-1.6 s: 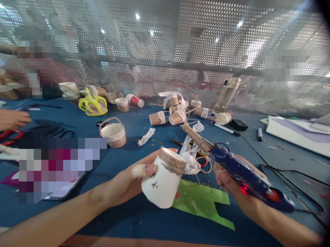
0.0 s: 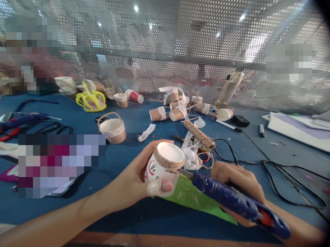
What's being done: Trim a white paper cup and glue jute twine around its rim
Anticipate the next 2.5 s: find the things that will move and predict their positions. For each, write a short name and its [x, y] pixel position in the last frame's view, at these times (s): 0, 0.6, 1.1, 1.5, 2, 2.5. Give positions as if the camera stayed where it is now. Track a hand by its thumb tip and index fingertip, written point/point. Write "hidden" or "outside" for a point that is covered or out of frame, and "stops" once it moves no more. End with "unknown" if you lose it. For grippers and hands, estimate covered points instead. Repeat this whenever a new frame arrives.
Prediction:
white paper cup with jute twine rim: [165, 169] [167, 162] [166, 163] [166, 163] [166, 165] [165, 168]
blue hot glue gun: [236, 202] [229, 204] [229, 206] [232, 206] [233, 211] [234, 212]
left hand: [175, 186]/[173, 147] [172, 167]/[167, 137] [172, 171]/[164, 138] [171, 172]/[164, 139] [177, 175]/[169, 143] [174, 179]/[174, 150]
right hand: [216, 192]/[229, 194] [219, 199]/[227, 193] [220, 203]/[229, 196] [222, 201]/[236, 197] [221, 203]/[232, 198] [221, 204]/[232, 199]

